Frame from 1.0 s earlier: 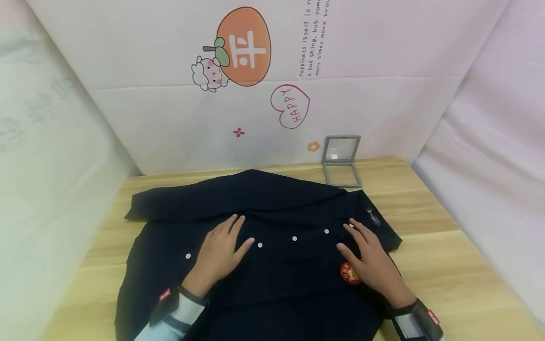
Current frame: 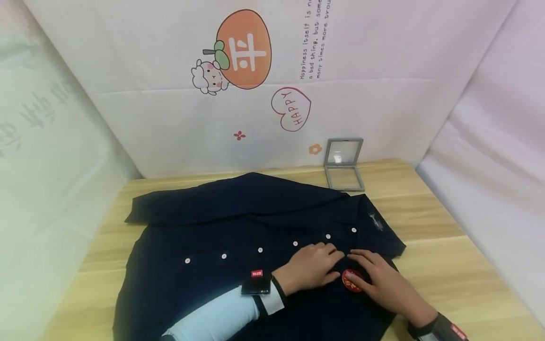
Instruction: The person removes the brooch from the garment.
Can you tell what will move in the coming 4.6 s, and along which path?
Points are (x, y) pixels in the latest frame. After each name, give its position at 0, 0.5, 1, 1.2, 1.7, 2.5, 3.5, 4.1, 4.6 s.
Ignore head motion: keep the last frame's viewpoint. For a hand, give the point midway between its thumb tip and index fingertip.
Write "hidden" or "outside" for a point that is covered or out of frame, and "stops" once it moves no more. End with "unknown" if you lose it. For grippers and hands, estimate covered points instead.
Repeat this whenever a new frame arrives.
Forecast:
left hand: (347, 264) (357, 284) (354, 283) (354, 282) (354, 282) (351, 279) (350, 278) stops
right hand: (352, 266) (353, 273) (352, 280) stops

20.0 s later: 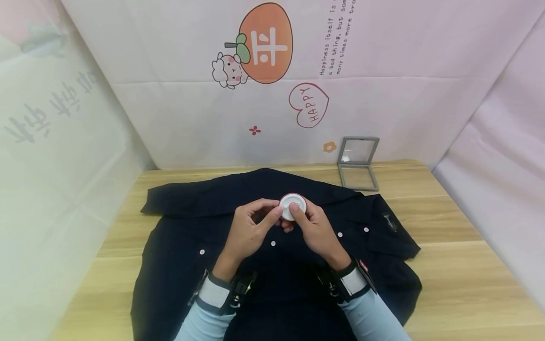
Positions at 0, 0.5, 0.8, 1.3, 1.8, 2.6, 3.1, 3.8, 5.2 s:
round red brooch with yellow star: (293, 207) (293, 207) (295, 208) (297, 209) (297, 209) (298, 210) (299, 208) (298, 210) (266, 222)
left hand: (287, 209) (287, 209) (289, 211) (291, 214) (292, 214) (293, 213) (293, 213) (294, 213) (265, 226)
right hand: (290, 205) (290, 206) (292, 208) (295, 209) (296, 209) (296, 208) (297, 207) (297, 208) (279, 224)

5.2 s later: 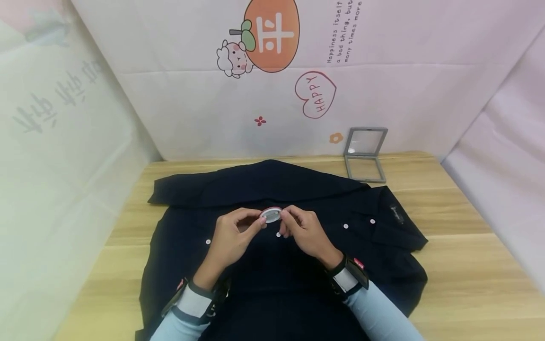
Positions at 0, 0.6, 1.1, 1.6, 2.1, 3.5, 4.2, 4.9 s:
round red brooch with yellow star: (272, 214) (270, 220) (272, 219) (268, 224) (266, 214) (289, 215) (341, 178) (369, 157)
left hand: (271, 217) (265, 222) (268, 229) (267, 228) (264, 220) (286, 235) (331, 225) (350, 233)
right hand: (285, 216) (284, 218) (285, 217) (281, 221) (288, 214) (303, 216) (352, 179) (380, 159)

